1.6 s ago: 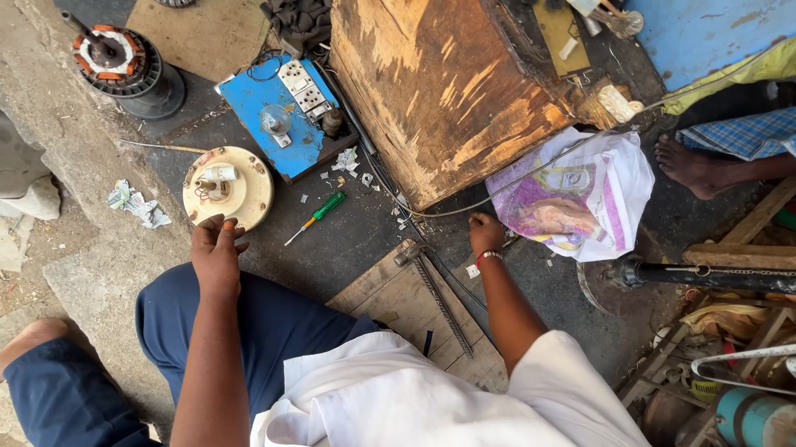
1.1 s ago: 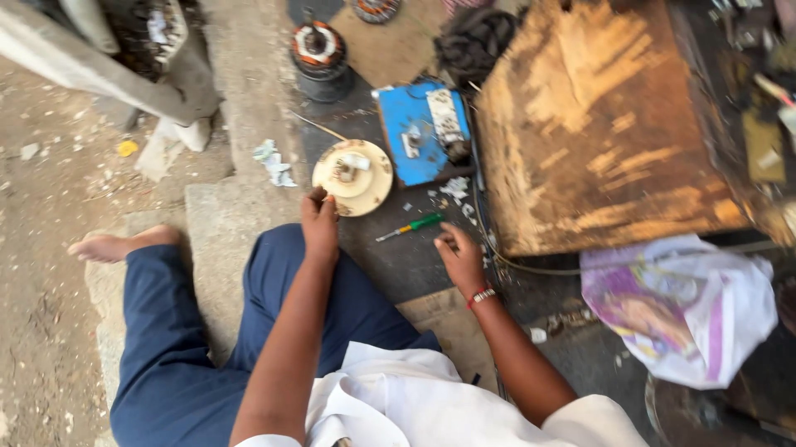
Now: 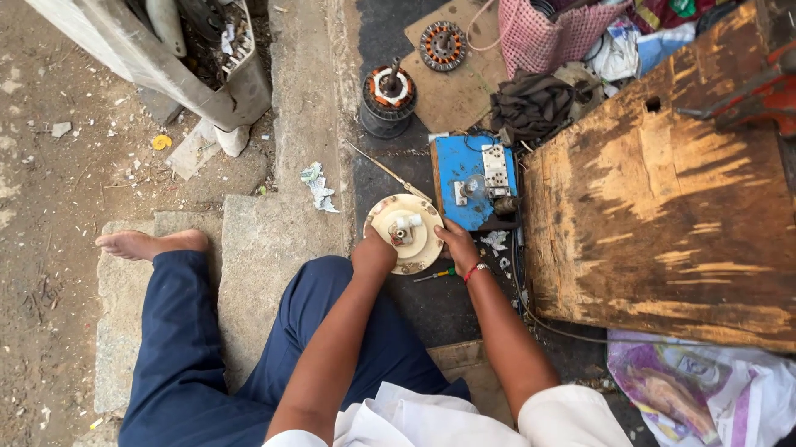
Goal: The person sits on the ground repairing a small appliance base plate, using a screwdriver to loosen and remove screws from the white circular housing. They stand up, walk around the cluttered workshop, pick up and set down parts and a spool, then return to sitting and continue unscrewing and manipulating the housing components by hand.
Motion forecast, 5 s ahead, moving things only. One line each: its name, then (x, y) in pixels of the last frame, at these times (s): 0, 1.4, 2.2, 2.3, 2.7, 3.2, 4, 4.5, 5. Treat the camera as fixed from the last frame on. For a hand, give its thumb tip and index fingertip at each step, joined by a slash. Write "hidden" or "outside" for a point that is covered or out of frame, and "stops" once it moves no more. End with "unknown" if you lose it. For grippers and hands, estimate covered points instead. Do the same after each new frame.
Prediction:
green-handled screwdriver: (438, 274) (438, 274) (437, 270) (437, 269) (442, 270) (424, 260) stops
left hand: (385, 245)/(364, 224) (388, 235)/(387, 224) (393, 245)/(387, 218) (392, 244)/(388, 217) (384, 232)/(382, 221) (377, 225)/(373, 219) (376, 226)/(373, 219) (387, 236)/(381, 217) (388, 237)/(388, 221)
right hand: (434, 225)/(431, 213) (405, 246)/(409, 230) (445, 269)/(441, 255) (447, 270)/(442, 257) (456, 283)/(456, 270) (432, 270)/(432, 258) stops

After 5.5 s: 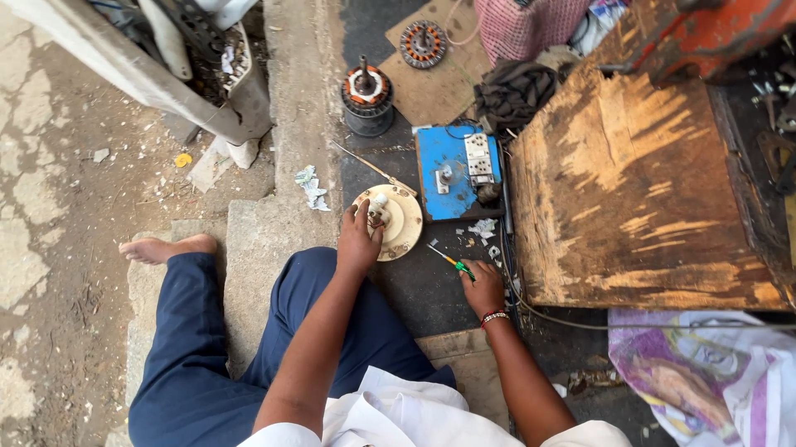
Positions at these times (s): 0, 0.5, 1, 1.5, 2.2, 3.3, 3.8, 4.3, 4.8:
long cream-handled screwdriver: (378, 170) (378, 170) (376, 168) (375, 176) (409, 184) (431, 257) (426, 247) stops
left hand: (382, 228)/(365, 198) (375, 230)/(352, 205) (370, 235)/(354, 209) (366, 242)/(353, 220) (366, 240)/(355, 222) (377, 209)/(370, 192) (371, 210)/(371, 201) stops
right hand: (462, 271)/(464, 260) (469, 260)/(472, 249) (401, 183)/(401, 178) (394, 181)/(394, 183) (428, 213)/(429, 209) (451, 287)/(448, 274) (448, 275)/(444, 263) stops

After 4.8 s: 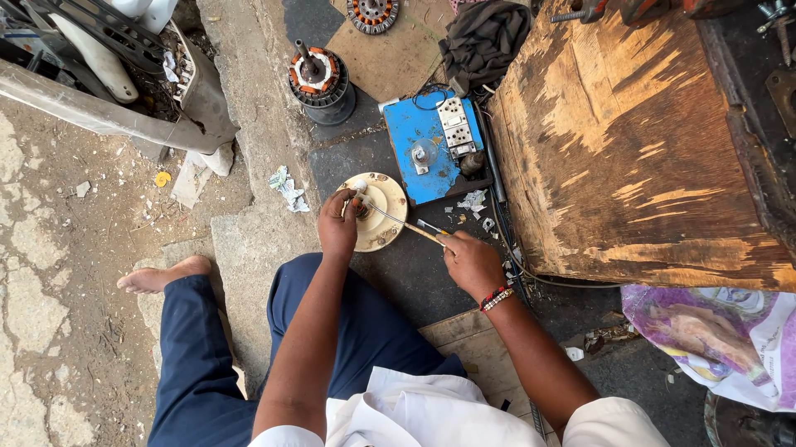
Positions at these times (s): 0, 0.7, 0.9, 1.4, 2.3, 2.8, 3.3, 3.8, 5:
long cream-handled screwdriver: (417, 230) (432, 228) (459, 246) (451, 226) (471, 247) stops
left hand: (354, 200)/(353, 192) (355, 200)/(352, 191) (354, 198)/(350, 187) (315, 217)/(302, 199) (165, 391)/(144, 378) (219, 182)/(209, 163) (226, 135)/(236, 114) (173, 284)/(183, 269) (166, 242)/(195, 234)
right hand: (447, 249)/(439, 236) (459, 248)/(456, 237) (489, 272)/(488, 261) (466, 238)/(466, 226) (425, 281)/(430, 260) (431, 290)/(445, 267) (436, 316)/(447, 293) (435, 312)/(445, 288) outside

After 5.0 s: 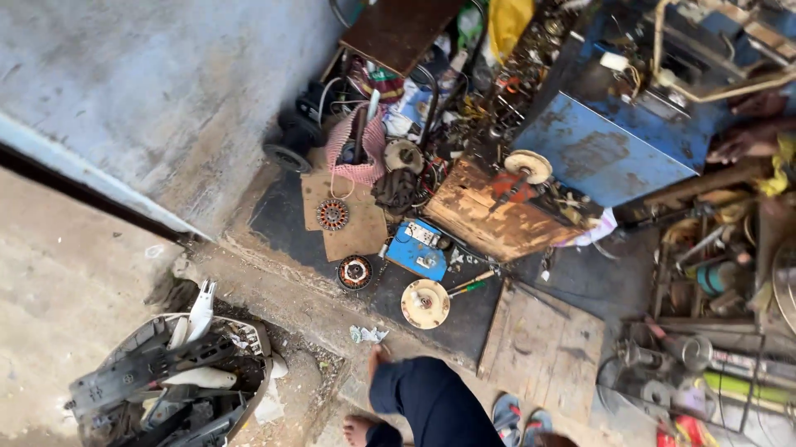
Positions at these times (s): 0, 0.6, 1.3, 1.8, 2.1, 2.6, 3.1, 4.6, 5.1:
left hand: (393, 408)/(391, 396) (319, 389)/(317, 380) (186, 296)/(186, 289) (121, 104)/(137, 97) (157, 170)/(163, 174) (146, 194)/(147, 201) (158, 152)/(159, 166) (262, 134)/(253, 138) (215, 159)/(209, 165)
right hand: (522, 438)/(519, 423) (491, 330)/(486, 322) (497, 336)/(497, 334) (407, 308)/(410, 307) (383, 349)/(387, 350) (395, 288)/(397, 291) (399, 258)/(400, 262) (428, 189)/(430, 198) (415, 214)/(416, 220)

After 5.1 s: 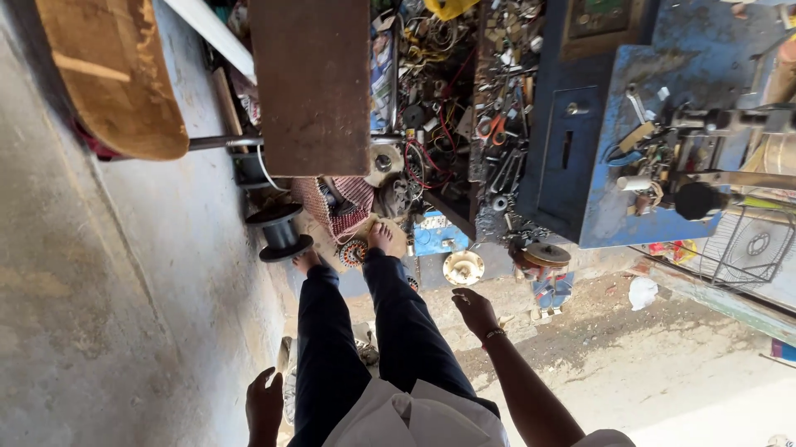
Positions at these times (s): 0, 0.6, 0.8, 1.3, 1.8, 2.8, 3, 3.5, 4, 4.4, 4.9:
left hand: (282, 367)/(273, 360) (273, 383)/(268, 379) (274, 382)/(270, 377) (276, 384)/(274, 379) (277, 390)/(276, 386) (281, 404)/(279, 400) (283, 405)/(282, 400) (284, 399)/(283, 394) (290, 406)/(289, 402) (289, 408)/(287, 404) (279, 386)/(275, 381)
right hand: (452, 295)/(451, 288) (448, 309)/(447, 301) (449, 310)/(448, 303) (453, 314)/(451, 307) (456, 320)/(454, 313) (455, 322)/(455, 315) (457, 322)/(456, 315) (461, 322)/(458, 316) (462, 325)/(459, 318) (462, 326)/(458, 319) (455, 319)/(451, 311)

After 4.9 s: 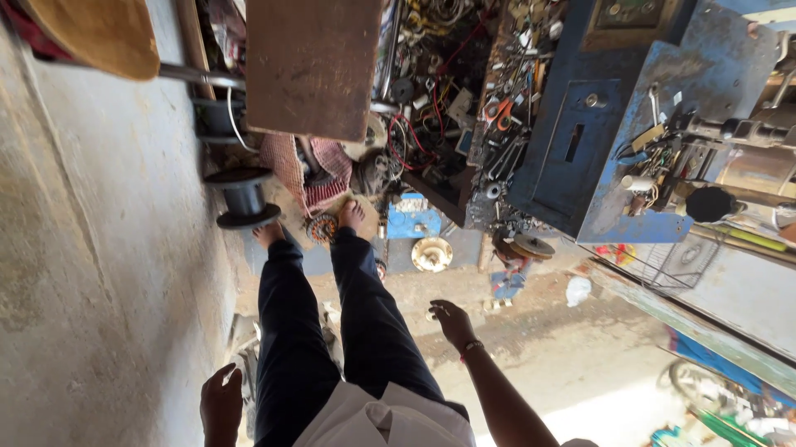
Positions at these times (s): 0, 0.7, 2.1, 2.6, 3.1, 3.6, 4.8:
dark crumpled rag: (371, 173) (371, 173) (371, 173) (368, 173) (396, 198) (392, 175) (373, 157)
left hand: (239, 367)/(233, 361) (261, 239)/(232, 215) (268, 157)/(265, 111) (258, 155)/(262, 113) (260, 151)/(267, 108) (275, 150)/(273, 107) (297, 178)/(278, 174)
right hand: (432, 304)/(428, 297) (427, 308)/(422, 299) (367, 195)/(368, 186) (357, 173)/(359, 172) (398, 227)/(400, 223) (378, 204)/(382, 198) (287, 185)/(278, 169)

